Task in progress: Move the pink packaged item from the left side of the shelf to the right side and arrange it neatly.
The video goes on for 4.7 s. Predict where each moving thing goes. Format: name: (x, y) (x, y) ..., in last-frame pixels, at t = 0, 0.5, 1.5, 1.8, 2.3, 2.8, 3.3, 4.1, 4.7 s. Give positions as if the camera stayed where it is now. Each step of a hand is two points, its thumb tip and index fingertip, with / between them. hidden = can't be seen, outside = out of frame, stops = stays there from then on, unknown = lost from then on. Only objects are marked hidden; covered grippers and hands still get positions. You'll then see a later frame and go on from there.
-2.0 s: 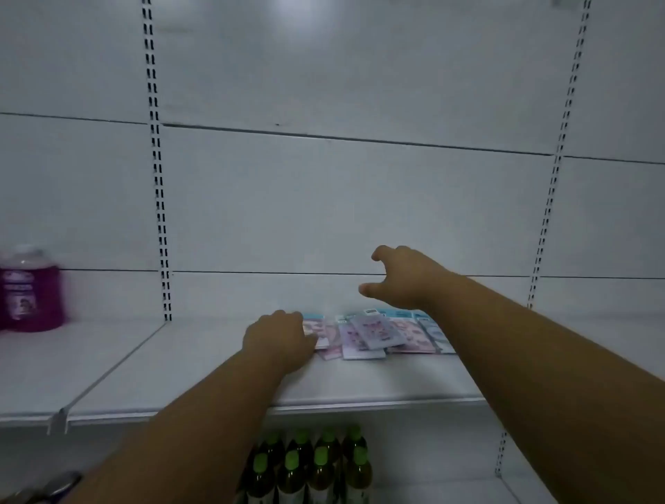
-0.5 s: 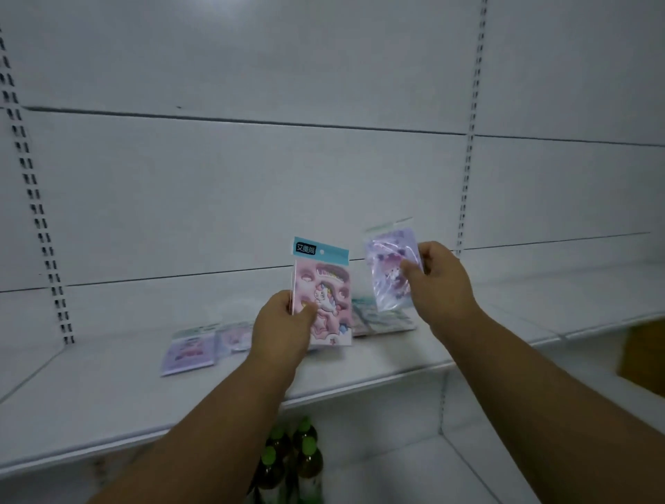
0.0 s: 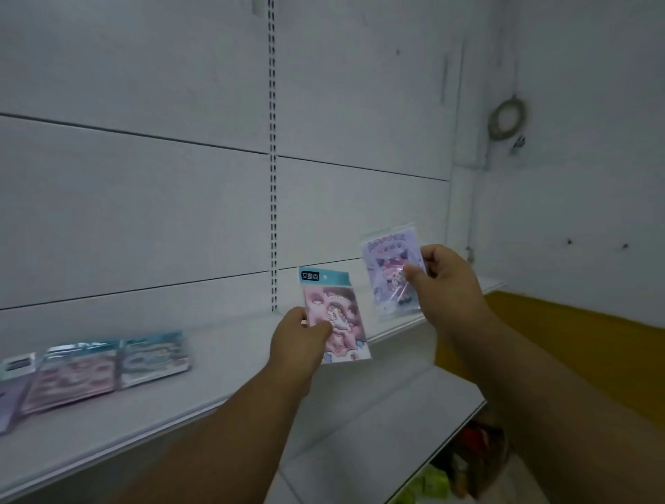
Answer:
pink packet with teal header: (335, 315) (384, 285) (362, 306) (350, 308) stops
purple cartoon girl notepad: (393, 271) (435, 257) (404, 280) (406, 294) hidden hidden hidden hidden hidden
purple cartoon girl notepad: (8, 397) (8, 397) (8, 397) (8, 397) (8, 397) (8, 397) (8, 397) outside outside
pink packet with teal header: (71, 377) (71, 377) (71, 377) (71, 377) (71, 377) (71, 377) (71, 377) (49, 375) (99, 304)
left hand: (325, 325)/(325, 318) (380, 289)/(377, 289) (365, 294)/(358, 289) (393, 289)/(385, 287) (360, 298)/(348, 293) (207, 372)/(180, 366) (27, 400)/outside outside outside
right hand: (404, 259)/(406, 257) (439, 251)/(439, 251) (402, 277)/(403, 278) (404, 293)/(407, 287) (372, 272)/(366, 256) (223, 313)/(220, 293) (80, 344)/(86, 323) (23, 387)/(84, 363) (126, 296)/(128, 295)

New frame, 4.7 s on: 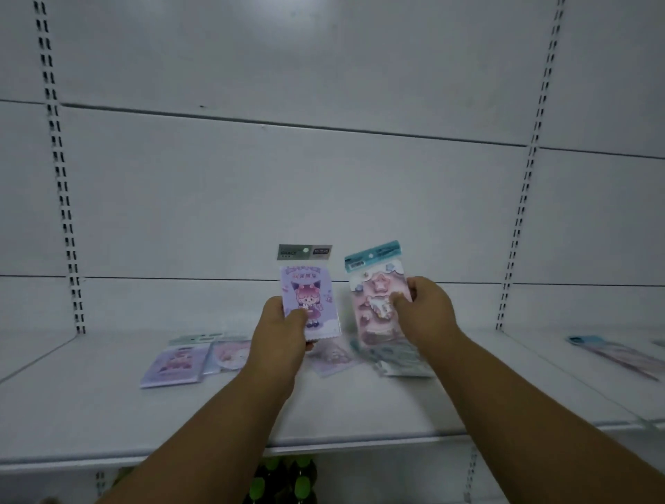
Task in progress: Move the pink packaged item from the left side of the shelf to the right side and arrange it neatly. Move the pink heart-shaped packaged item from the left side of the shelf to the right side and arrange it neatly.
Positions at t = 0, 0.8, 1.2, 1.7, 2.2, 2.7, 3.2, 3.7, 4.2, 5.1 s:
purple cartoon girl notepad: (309, 296) (596, 324) (583, 298) (659, 310) outside outside stops
pink packet with teal header: (378, 296) outside (632, 345) (634, 353) stops
pink heart-shaped notepad: (233, 354) (233, 354) (233, 354) (233, 354) (233, 354) (233, 354) (233, 354) (233, 354) (254, 352) (237, 287)
pink heart-shaped notepad: (335, 351) (335, 351) (335, 351) (335, 351) (335, 351) (335, 351) (335, 351) (335, 351) (335, 351) (294, 335)
left hand: (301, 309)/(304, 303) (598, 337)/(599, 339) (584, 311)/(590, 309) (663, 321)/(661, 318) outside outside (580, 416)/(546, 401) (338, 392)/(312, 384) (261, 343)/(221, 344) (227, 280)/(215, 267)
right hand: (396, 293)/(395, 291) outside (653, 337)/(659, 343) outside outside outside (600, 313)/(574, 284) (368, 308)/(361, 287) (285, 299)/(288, 282) (297, 328)/(313, 316)

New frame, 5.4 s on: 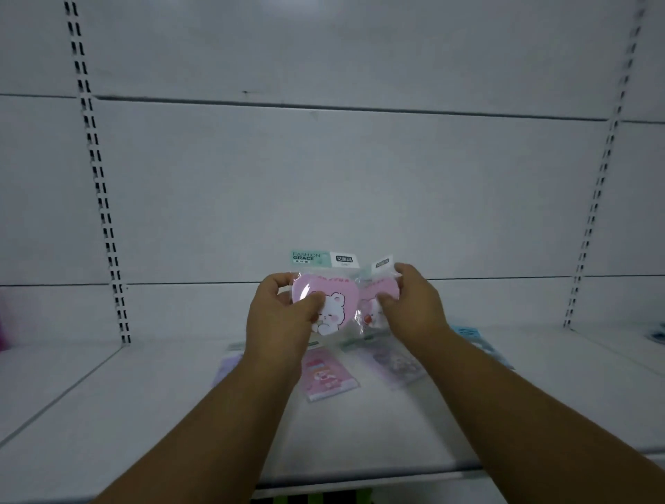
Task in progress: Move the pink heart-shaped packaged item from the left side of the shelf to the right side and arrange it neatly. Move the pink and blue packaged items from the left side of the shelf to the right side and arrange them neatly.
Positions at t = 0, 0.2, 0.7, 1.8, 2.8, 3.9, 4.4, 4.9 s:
pink heart-shaped notepad: (325, 300) (388, 312) outside outside hidden hidden hidden hidden
pink heart-shaped notepad: (377, 299) (453, 265) outside outside outside hidden hidden hidden
purple bunny notepad: (393, 364) (393, 364) (393, 364) (393, 364) (393, 364) (393, 364) (393, 364) (401, 350)
left hand: (320, 296)/(303, 278) (383, 308)/(369, 291) outside outside outside outside (537, 393)/(499, 383) (424, 352)/(380, 355)
right hand: (385, 294)/(388, 270) (466, 261)/(473, 249) outside outside outside outside (512, 332)/(482, 299) (451, 319)/(446, 298)

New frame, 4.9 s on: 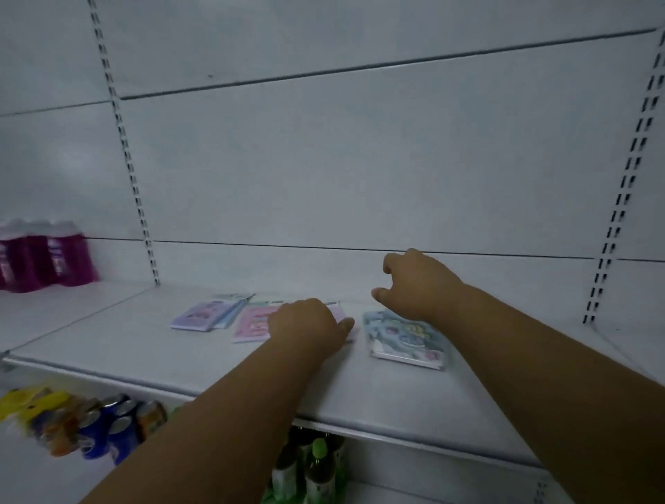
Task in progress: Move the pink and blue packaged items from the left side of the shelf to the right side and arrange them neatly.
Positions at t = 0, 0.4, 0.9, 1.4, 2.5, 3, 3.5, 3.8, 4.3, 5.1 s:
purple bunny notepad: (337, 315) (341, 295) (322, 263) (478, 302) outside outside outside outside stops
blue packet with teal header: (405, 339) (397, 331) (403, 320) (603, 254) outside outside stops
left hand: (351, 319)/(316, 317) (333, 301)/(316, 287) (319, 278)/(311, 267) (467, 321)/(463, 303) outside outside outside outside (551, 417)/(503, 393) (318, 318)/(303, 312)
right hand: (373, 288)/(386, 268) (386, 313)/(410, 302) (390, 324)/(430, 302) (649, 265)/(651, 266) outside outside outside outside (639, 317)/(611, 270) (368, 298)/(385, 277)

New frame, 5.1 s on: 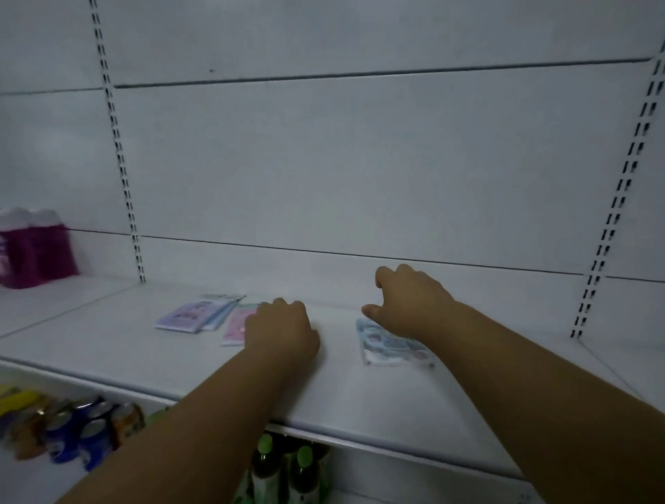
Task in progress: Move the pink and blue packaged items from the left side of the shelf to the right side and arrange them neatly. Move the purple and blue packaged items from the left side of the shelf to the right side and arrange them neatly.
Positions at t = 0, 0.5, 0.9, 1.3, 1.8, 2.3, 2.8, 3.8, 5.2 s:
blue packet with teal header: (391, 346) (376, 339) (356, 261) (461, 280) outside outside outside stops
pink rectangular notepad: (237, 325) (262, 307) (284, 291) (362, 292) outside outside outside outside outside
purple cartoon notepad: (191, 315) (191, 315) (191, 315) (191, 315) hidden hidden hidden hidden (205, 307)
left hand: (311, 324)/(296, 316) (279, 325)/(267, 308) (286, 310)/(278, 283) (362, 318)/(356, 288) outside outside outside outside (207, 315)/(176, 308)
right hand: (364, 306)/(381, 284) (353, 347)/(378, 331) (328, 291)/(361, 244) (438, 305)/(481, 269) outside outside outside outside (207, 271)/(219, 256)

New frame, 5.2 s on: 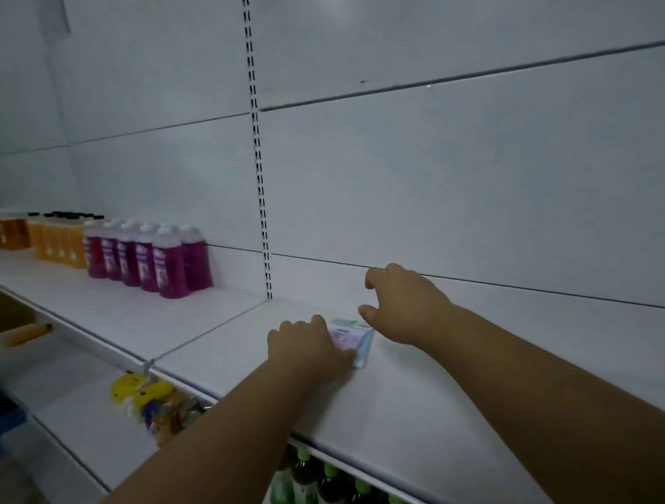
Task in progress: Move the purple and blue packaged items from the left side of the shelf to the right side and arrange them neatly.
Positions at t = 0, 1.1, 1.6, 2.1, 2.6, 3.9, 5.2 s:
purple cartoon notepad: (345, 338) (295, 275) outside hidden hidden hidden hidden
light blue cartoon notepad: (363, 350) (357, 306) hidden hidden hidden hidden hidden
left hand: (354, 350)/(317, 336) (287, 282)/(284, 281) outside unknown
right hand: (362, 303)/(369, 285) (373, 315)/(375, 313) unknown

